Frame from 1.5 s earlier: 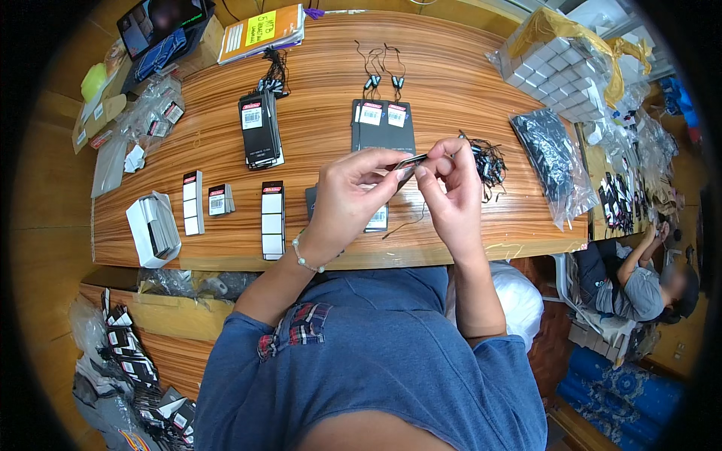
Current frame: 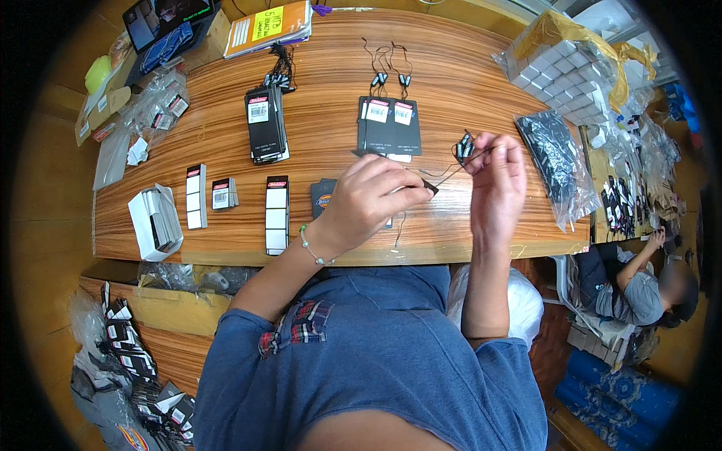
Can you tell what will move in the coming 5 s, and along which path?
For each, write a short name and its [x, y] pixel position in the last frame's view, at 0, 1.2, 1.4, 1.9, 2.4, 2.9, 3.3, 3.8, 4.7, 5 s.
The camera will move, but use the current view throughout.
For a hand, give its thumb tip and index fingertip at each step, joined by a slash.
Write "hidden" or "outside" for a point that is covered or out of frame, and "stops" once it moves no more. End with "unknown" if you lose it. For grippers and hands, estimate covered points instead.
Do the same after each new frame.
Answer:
black hang tag with barcode label: [422, 185] [374, 210] [384, 210] [396, 204] [415, 195] [435, 185] [418, 178] [404, 194] [387, 207] [384, 216]
white label strip with black top: [276, 214] [357, 188] [389, 187] [389, 188] [371, 145] [392, 173] hidden hidden hidden hidden
black string with plastic seal: [449, 175] [397, 172] [403, 171] [417, 168] [435, 157] [454, 147] [456, 155] [413, 162] [406, 185] [410, 192]
left hand: [411, 201]/[424, 193] [361, 172]/[354, 152] [396, 180]/[396, 158] [400, 187]/[410, 171] [410, 198]/[423, 191] [390, 169]/[397, 160] [414, 195]/[405, 172] [402, 166]/[398, 148] [394, 184]/[399, 168] [406, 189]/[408, 177]
right hand: [501, 142]/[494, 141] [399, 177]/[409, 166] [415, 174]/[426, 165] [422, 171]/[432, 157] [436, 176]/[432, 173] [524, 127]/[515, 121] [517, 131]/[510, 123] [440, 168]/[444, 152] [417, 192]/[424, 181] [422, 192]/[429, 184]

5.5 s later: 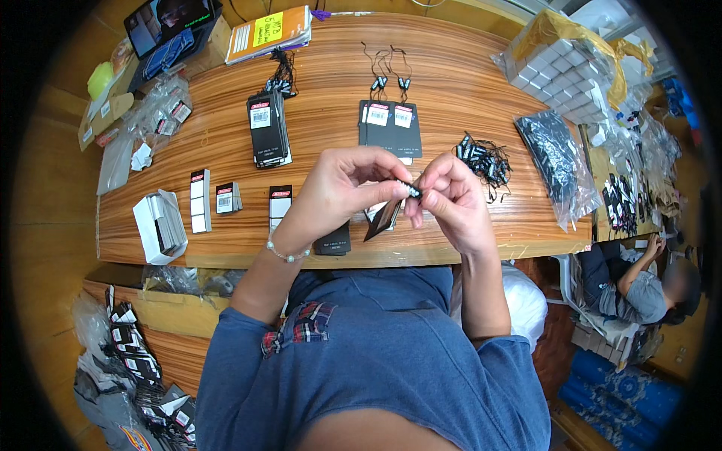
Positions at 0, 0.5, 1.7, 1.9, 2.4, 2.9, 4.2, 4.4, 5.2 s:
black hang tag with barcode label: [382, 219] [393, 179] [404, 184] [401, 184] [428, 205] [460, 190] [387, 123] [377, 130] [377, 131]
black string with plastic seal: [412, 191] [403, 151] hidden hidden hidden [502, 155] [394, 64] [382, 76] [380, 79]
left hand: [402, 190]/[405, 177] [385, 151]/[386, 138] [462, 193]/[458, 193] [459, 191]/[458, 192] [456, 191]/[453, 188] [457, 176]/[449, 137] [403, 121]/[394, 98] [384, 136]/[377, 112] [348, 183]/[346, 165]
right hand: [425, 193]/[424, 184] [428, 168]/[420, 147] [475, 203]/[474, 196] [475, 203]/[475, 196] [474, 204]/[475, 194] [485, 155]/[467, 156] [398, 35]/[391, 44] [395, 37]/[389, 46] [388, 63]/[390, 61]

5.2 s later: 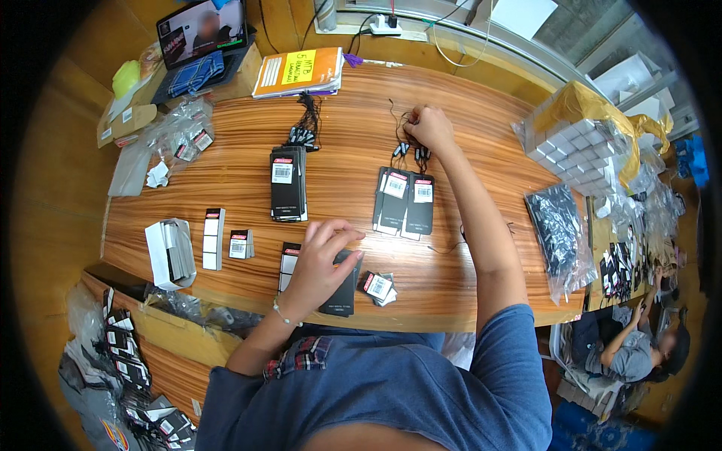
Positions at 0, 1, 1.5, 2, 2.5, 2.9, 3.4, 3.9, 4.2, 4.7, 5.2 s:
left hand: [359, 254]/[360, 237] [343, 259]/[341, 243] [341, 260]/[340, 245] [346, 264]/[346, 247] [379, 227]/[378, 202] [399, 182]/[388, 158] [395, 186]/[387, 161] [369, 241]/[360, 209] [337, 282]/[327, 246] [340, 274]/[327, 253] [338, 268]/[332, 243]
right hand: [412, 123]/[414, 120] [418, 106]/[409, 105] [417, 106]/[407, 105] [440, 102]/[433, 99] [442, 194]/[443, 186] [427, 192]/[444, 174] [420, 188]/[434, 174] [407, 244]/[411, 227] [383, 288]/[382, 267] [388, 280]/[391, 267] [378, 290]/[387, 269]

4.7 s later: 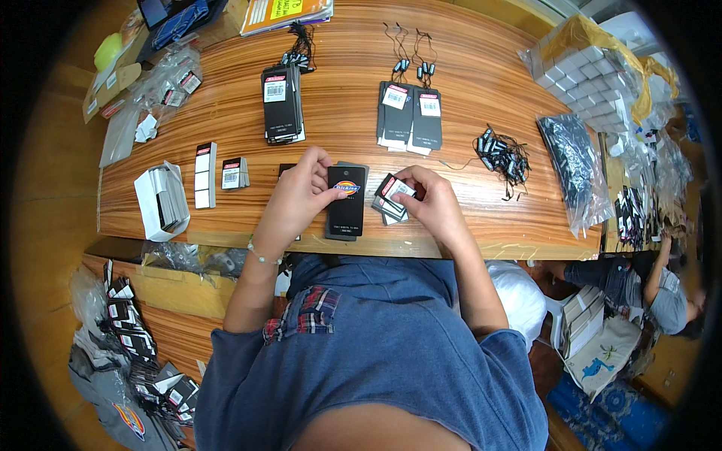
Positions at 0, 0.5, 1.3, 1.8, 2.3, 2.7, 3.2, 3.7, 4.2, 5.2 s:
stack of small barcode labels: [394, 198] [389, 200] [406, 197] [425, 176] [414, 192] [426, 195] [412, 196] [407, 205] [412, 195] hidden
black hang tag with barcode label: [345, 201] [347, 198] [351, 201] [352, 200] [353, 198] [348, 190] [348, 190] [348, 190] [348, 199] [376, 209]
left hand: [343, 193]/[328, 170] [341, 188]/[333, 161] [358, 197]/[351, 166] [366, 199]/[361, 169] [370, 198]/[366, 170] [411, 206]/[412, 189] [403, 198]/[419, 193] [399, 191]/[420, 191] [354, 197]/[351, 156] [377, 196]/[380, 169]
right hand: [397, 200]/[400, 186] [387, 211]/[396, 186] [415, 214]/[417, 193] [426, 196]/[424, 183] [425, 205]/[417, 185] [429, 199]/[438, 169] [410, 203]/[420, 181] [397, 229]/[419, 213] [410, 209]/[418, 190] [392, 198]/[402, 179]

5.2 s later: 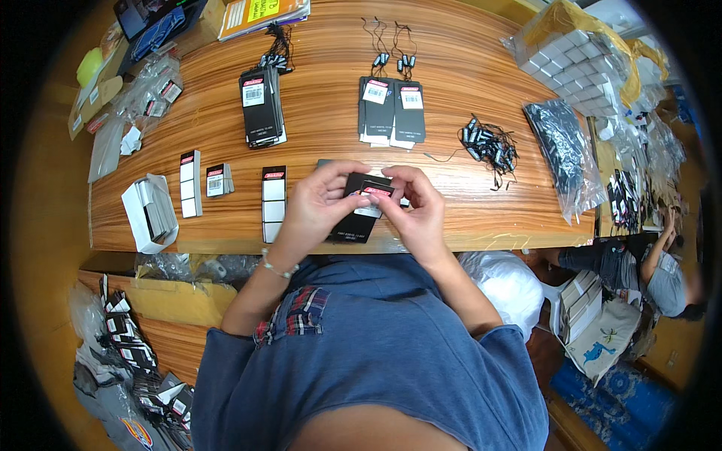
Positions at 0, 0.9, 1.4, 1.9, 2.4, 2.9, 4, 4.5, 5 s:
black hang tag with barcode label: [361, 207] [383, 196] [454, 208] [446, 235] [419, 182] [419, 180] [405, 142] [450, 197] [475, 222]
black string with plastic seal: hidden [496, 176] [491, 179] [482, 196] [504, 199] [429, 198] [419, 199] [470, 193] [504, 215]
left hand: [361, 194]/[363, 166] [374, 190]/[372, 172] [450, 200]/[458, 190] [451, 227]/[457, 218] [415, 173]/[416, 157] [417, 168]/[417, 153] [421, 182]/[438, 174] [429, 216]/[438, 196] [277, 195]/[270, 166]
right hand: [376, 194]/[386, 175] [497, 150]/[496, 148] [505, 171]/[505, 157] [536, 155]/[534, 146] [536, 183]/[539, 172] [438, 173]/[442, 176] [453, 172]/[452, 150] [553, 171]/[550, 165] [568, 220]/[562, 211]

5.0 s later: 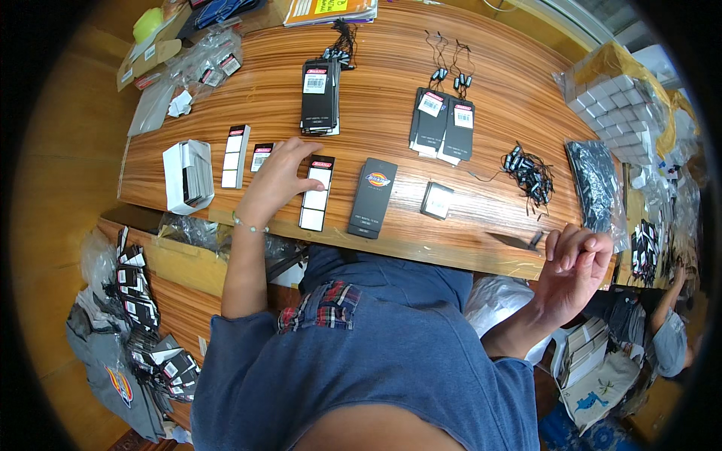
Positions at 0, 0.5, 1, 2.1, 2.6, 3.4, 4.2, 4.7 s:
black hang tag with barcode label: [510, 240] [493, 226] [473, 241] [481, 239] [490, 247] [482, 209] [472, 196] [468, 222]
black string with plastic seal: [536, 239] [512, 233] hidden [498, 215] [529, 221] [534, 190] [494, 209] [486, 205]
white label strip with black top: [317, 193] [349, 182] [466, 216] [453, 174] [463, 183] [479, 237] [452, 209] [442, 206]
left hand: [322, 183]/[320, 155] [352, 173]/[348, 151] [471, 218]/[478, 197] [474, 228]/[491, 226] [475, 228]/[486, 225] [482, 211]/[482, 196] [477, 200]/[477, 188] [475, 202]/[475, 195]
right hand: [592, 253]/[589, 245] [523, 233]/[534, 213] [487, 216]/[505, 207] [508, 221]/[506, 205] [594, 225]/[588, 221] [577, 199]/[569, 189] [514, 214]/[523, 196] [500, 212]/[513, 198]

